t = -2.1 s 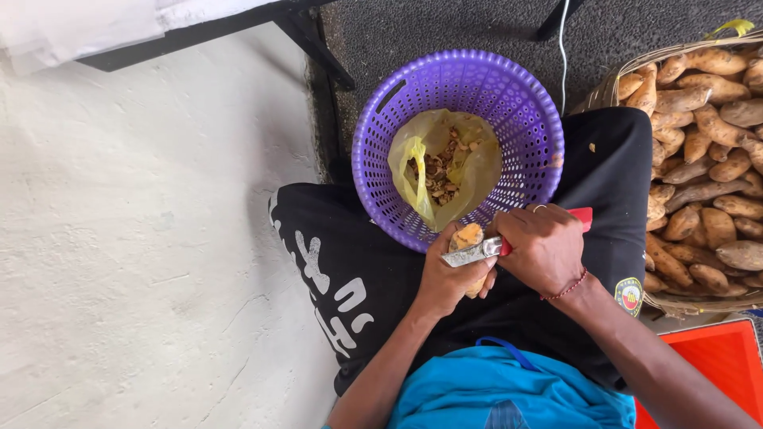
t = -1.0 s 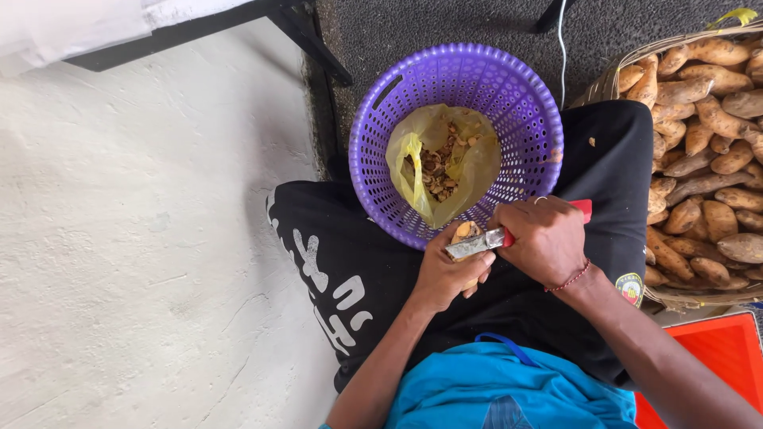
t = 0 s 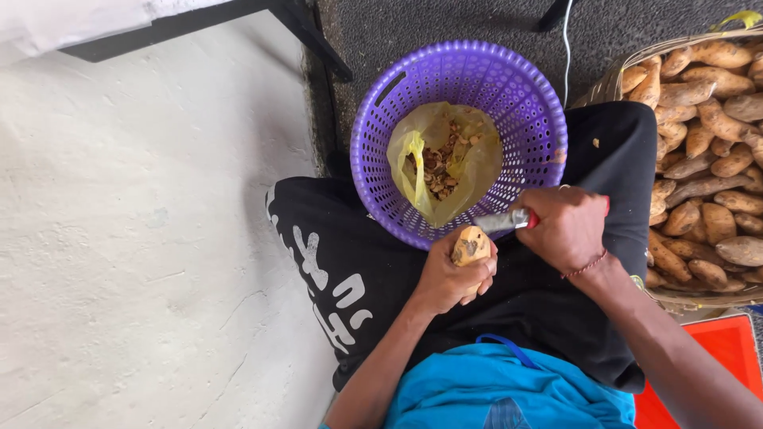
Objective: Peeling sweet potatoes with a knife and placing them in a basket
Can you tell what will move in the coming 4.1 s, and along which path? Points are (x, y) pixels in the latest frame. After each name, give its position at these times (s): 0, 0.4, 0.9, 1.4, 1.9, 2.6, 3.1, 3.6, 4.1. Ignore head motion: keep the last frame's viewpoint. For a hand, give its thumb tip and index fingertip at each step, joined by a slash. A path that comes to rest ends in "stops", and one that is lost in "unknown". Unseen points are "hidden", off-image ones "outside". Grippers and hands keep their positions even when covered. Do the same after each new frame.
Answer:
red utility knife: (532, 218) (511, 248) (541, 228) (517, 256) (543, 212) (508, 245) (542, 211) (522, 218) (536, 214)
short sweet potato: (471, 250) (471, 255) (475, 265) (475, 264) (474, 252) (473, 241) (456, 238) (457, 199) (471, 204)
left hand: (496, 266)/(495, 255) (495, 272)/(491, 260) (499, 281)/(496, 272) (499, 287)/(493, 277) (493, 268)/(488, 255) (489, 261)/(475, 248) (483, 248)/(474, 233) (451, 202)/(457, 165) (499, 229)/(473, 177)
right hand: (521, 214)/(527, 218) (498, 234)/(510, 247) (527, 220)/(531, 227) (499, 238)/(518, 253) (535, 214)/(539, 216) (509, 229)/(519, 240) (538, 205)/(546, 215) (486, 201)/(493, 232) (500, 206)/(489, 199)

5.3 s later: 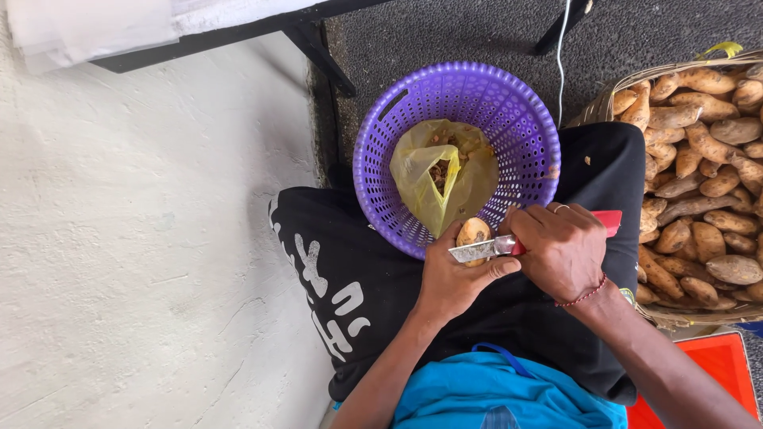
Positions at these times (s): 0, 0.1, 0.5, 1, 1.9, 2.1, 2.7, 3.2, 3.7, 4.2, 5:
red utility knife: (514, 244) (514, 246) (513, 242) (536, 230) (509, 243) (504, 238) (523, 218) (519, 219) (504, 242) (536, 224) (506, 249)
short sweet potato: (473, 240) (474, 238) (474, 241) (471, 249) (468, 244) (464, 243) (461, 235) (456, 236) (441, 227) (481, 231) (467, 244)
left hand: (520, 262)/(487, 241) (520, 261)/(489, 240) (512, 249)/(487, 246) (513, 253)/(489, 249) (514, 250)/(488, 241) (507, 239)/(481, 239) (496, 258)/(472, 230) (489, 250)/(473, 223) (431, 215)/(442, 194) (500, 257)/(481, 200) (513, 269)/(476, 236)
right hand: (503, 228)/(522, 235) (505, 226)/(520, 235) (507, 222)/(522, 235) (525, 215)/(532, 225) (503, 232)/(512, 239) (501, 230)/(511, 237) (486, 216)/(519, 234) (494, 217)/(517, 226) (474, 226)/(478, 239) (481, 228)/(490, 207) (488, 240)/(509, 246)

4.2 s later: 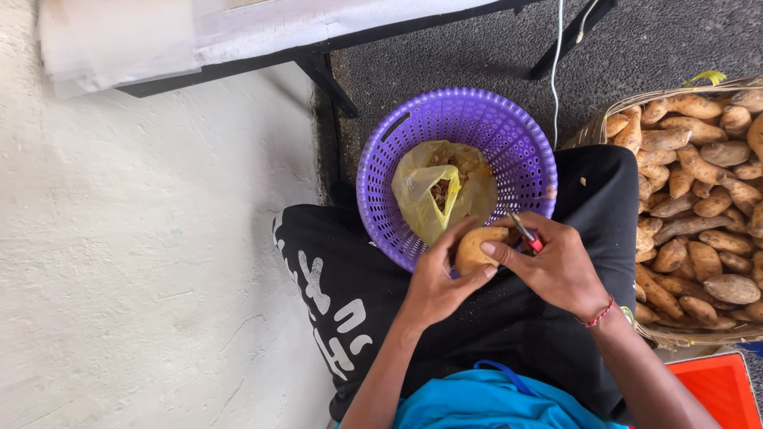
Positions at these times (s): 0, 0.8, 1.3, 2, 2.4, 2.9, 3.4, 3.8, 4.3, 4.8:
red utility knife: (533, 242) (505, 266) (497, 261) (554, 248) (511, 269) (527, 255) (565, 232) (526, 234) (530, 234) (539, 229)
short sweet potato: (480, 248) (466, 261) (456, 263) (476, 274) (472, 263) (472, 274) (451, 252) (457, 211) outside hidden
left hand: (499, 274)/(479, 219) (512, 286)/(475, 253) (501, 269)/(458, 250) (522, 294)/(481, 260) (521, 294)/(477, 253) (518, 301)/(474, 262) (462, 248)/(453, 227) (487, 239)/(443, 160) outside outside
right hand: (481, 245)/(488, 225) (487, 257)/(507, 263) (487, 260)/(499, 261) (545, 251)/(551, 248) (503, 262)/(515, 266) (523, 245)/(535, 254) (548, 236)/(565, 236) (502, 240)/(512, 232) (512, 232)/(498, 212) (521, 225)/(506, 209)

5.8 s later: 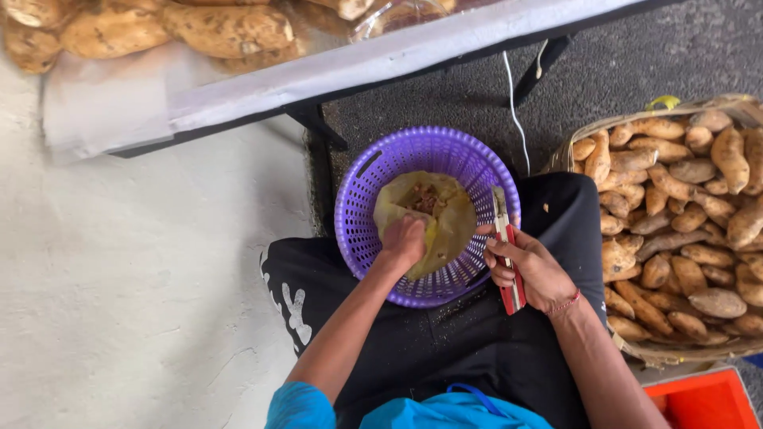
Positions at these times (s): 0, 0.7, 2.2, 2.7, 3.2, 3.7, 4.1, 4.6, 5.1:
red utility knife: (507, 248) (505, 243) (508, 237) (526, 229) (645, 260) (723, 234) (722, 230) (745, 250) (512, 292)
long curved sweet potato: (746, 223) (746, 223) (746, 223) (746, 223) (746, 223) (746, 223) (761, 196) (719, 211) (452, 236)
left hand: (420, 238)/(421, 235) (410, 253)/(412, 248) (473, 237)/(474, 209) (474, 238)/(476, 210) (448, 227)/(431, 245) (448, 270)/(455, 268) (444, 277)/(450, 277) (467, 278)/(471, 276) (444, 239)/(465, 226)
right hand: (484, 241)/(478, 229) (483, 239)/(476, 225) (486, 236)/(481, 221) (521, 223)/(506, 205) (619, 253)/(616, 264) (712, 246)/(716, 231) (711, 230)/(715, 224) (721, 235)/(716, 237) (482, 297)/(468, 284)

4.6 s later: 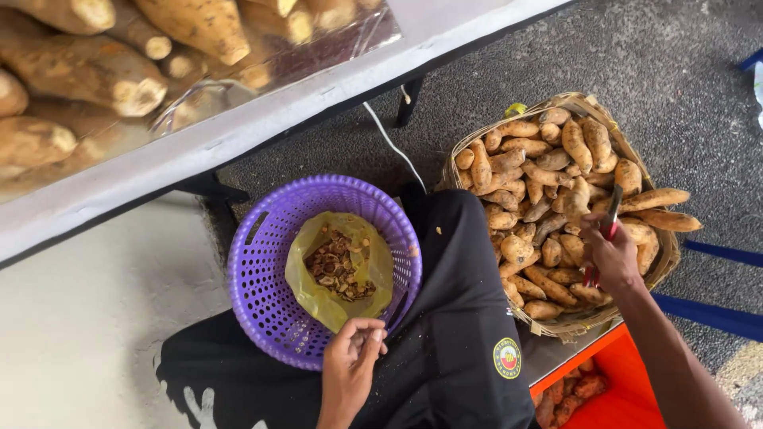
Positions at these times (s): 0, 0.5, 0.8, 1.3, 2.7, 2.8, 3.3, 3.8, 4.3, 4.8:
red utility knife: (606, 231) (417, 347) (384, 307) (362, 268) (378, 255) (384, 251) (367, 259) (394, 249) (368, 264) (356, 278)
long curved sweet potato: (577, 205) (338, 312) (285, 328) (324, 321) (336, 308) (342, 306) (333, 303) (342, 308) (321, 317) (304, 319)
left hand: (381, 332)/(386, 327) (342, 305)/(364, 280) (285, 310)/(306, 292) (308, 313)/(334, 295) (354, 314)/(332, 317) (356, 316)/(335, 318) (348, 314)/(338, 320) (361, 318)/(333, 306) (354, 319)/(318, 299) (325, 317)/(317, 301)
right hand: (586, 222)/(583, 224) (390, 360)/(374, 350) (353, 320)/(343, 297) (341, 265)/(351, 276) (350, 253)/(358, 269) (362, 242)/(367, 261) (331, 276)/(342, 265) (370, 237)/(375, 261) (335, 263)/(338, 265) (310, 292)/(317, 282)

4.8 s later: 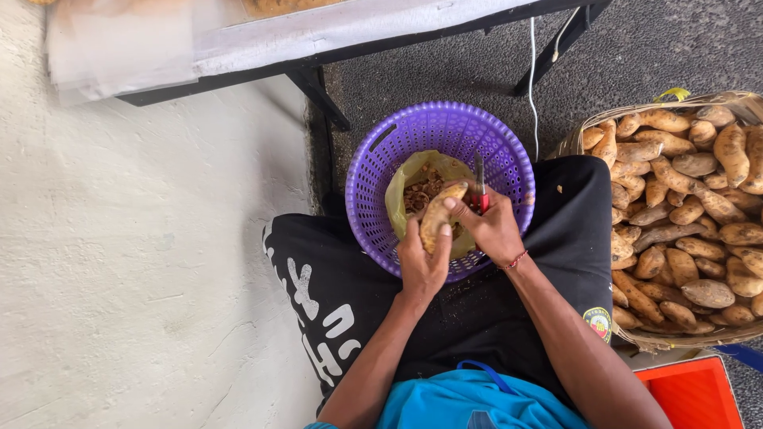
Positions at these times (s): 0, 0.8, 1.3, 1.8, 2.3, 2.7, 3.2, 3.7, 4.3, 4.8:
red utility knife: (483, 200) (465, 206) (494, 193) (474, 205) (500, 193) (488, 198) (501, 190) (508, 195) (477, 206) (498, 201)
long curved sweet potato: (439, 214) (434, 223) (460, 218) (448, 212) (462, 220) (459, 212) (466, 220) (466, 224) (438, 213) (450, 228)
left hand: (446, 225)/(435, 213) (407, 216)/(434, 223) (457, 235)/(444, 209) (472, 244)/(443, 220) (479, 246)/(446, 223) (465, 238)/(440, 219) (459, 243)/(450, 231) (478, 251)/(446, 224) (427, 220)/(439, 213) (428, 218)/(453, 237)
right hand: (436, 201)/(442, 195) (433, 213)/(448, 189) (477, 179)/(476, 207) (429, 213)/(448, 193) (460, 179)/(470, 198) (446, 198)/(473, 168) (475, 177)/(474, 182) (482, 179)/(482, 191) (433, 208)/(453, 191) (480, 182)/(479, 209)

